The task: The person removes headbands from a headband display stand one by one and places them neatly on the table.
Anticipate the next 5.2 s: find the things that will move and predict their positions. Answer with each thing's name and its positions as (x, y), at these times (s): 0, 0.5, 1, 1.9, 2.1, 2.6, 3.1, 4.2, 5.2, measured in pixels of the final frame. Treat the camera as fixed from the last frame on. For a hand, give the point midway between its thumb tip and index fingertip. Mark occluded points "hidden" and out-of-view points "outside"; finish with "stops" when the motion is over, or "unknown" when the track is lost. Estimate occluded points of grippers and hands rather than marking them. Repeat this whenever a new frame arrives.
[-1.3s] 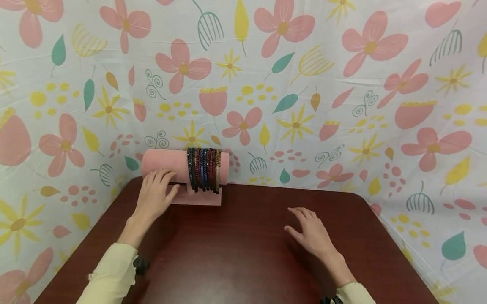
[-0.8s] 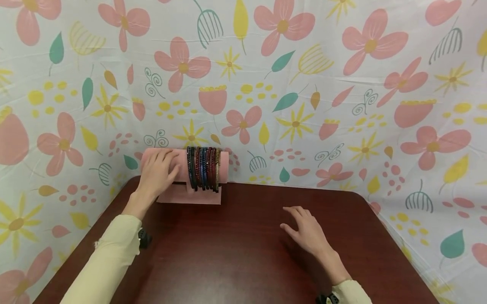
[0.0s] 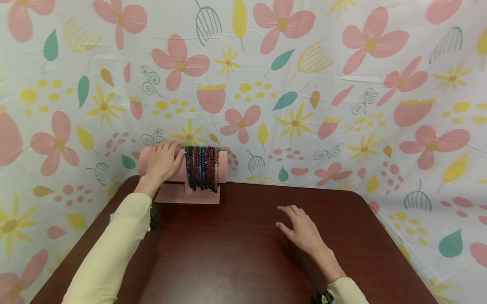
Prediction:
gold beaded headband: (216, 166) (216, 166) (216, 166) (216, 166) (216, 166) (216, 166) (214, 166) (217, 166) (242, 171)
right hand: (284, 216) (276, 214) (261, 204) (236, 184) (231, 180) (222, 177) (220, 174) (226, 172) (240, 180)

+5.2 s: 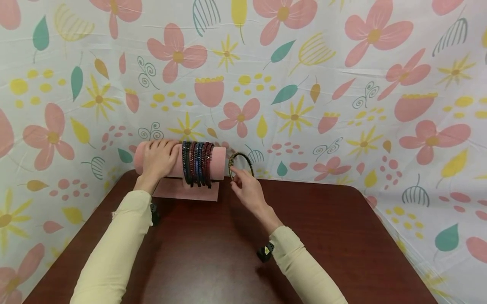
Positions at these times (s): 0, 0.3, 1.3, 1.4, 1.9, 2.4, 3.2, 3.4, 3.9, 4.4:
gold beaded headband: (240, 166) (240, 173) (241, 191) (242, 192) (241, 196) stops
right hand: (238, 175) (237, 182) (233, 195) (233, 197) (231, 201) (231, 200) (230, 175) (228, 171) (219, 169) (215, 169)

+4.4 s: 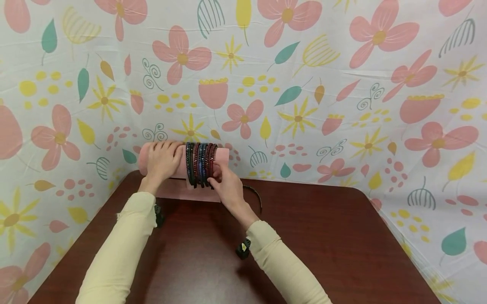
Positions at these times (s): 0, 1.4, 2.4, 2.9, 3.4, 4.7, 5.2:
dark red beaded headband: (212, 162) (239, 164) (268, 181) (280, 189) (281, 196) (281, 199) (279, 199)
right hand: (218, 170) (242, 175) (271, 191) (276, 196) (275, 200) (266, 195) (254, 192)

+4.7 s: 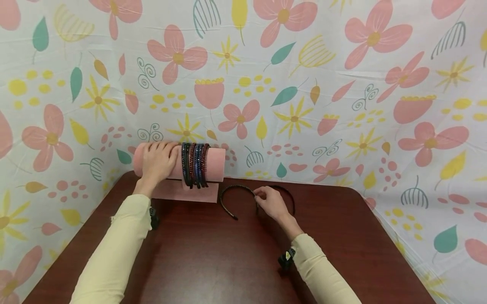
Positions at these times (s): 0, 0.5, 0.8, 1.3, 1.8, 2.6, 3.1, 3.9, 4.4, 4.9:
right hand: (263, 195) (250, 192) (242, 189) (228, 184) (216, 182) (211, 177) (208, 178) (212, 178) (219, 177) (225, 177)

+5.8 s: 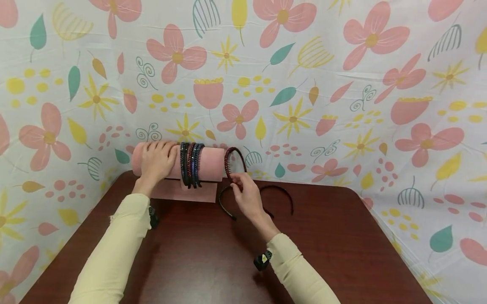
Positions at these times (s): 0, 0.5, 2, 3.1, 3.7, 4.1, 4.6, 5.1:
pinkish-red beaded headband: (235, 164) (258, 167) (304, 179) (314, 199) stops
right hand: (238, 180) (257, 186) (302, 191) (309, 200) (307, 204) (306, 204) (304, 200) (290, 195)

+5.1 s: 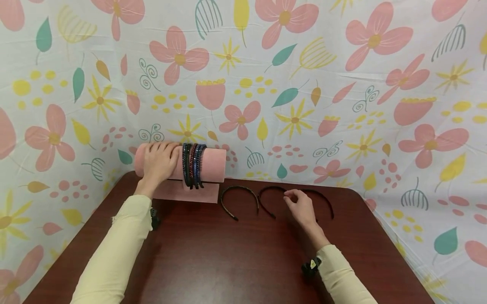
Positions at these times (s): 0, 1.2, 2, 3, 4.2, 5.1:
right hand: (292, 196) (266, 187) (242, 186) (227, 189) (214, 190) (210, 186)

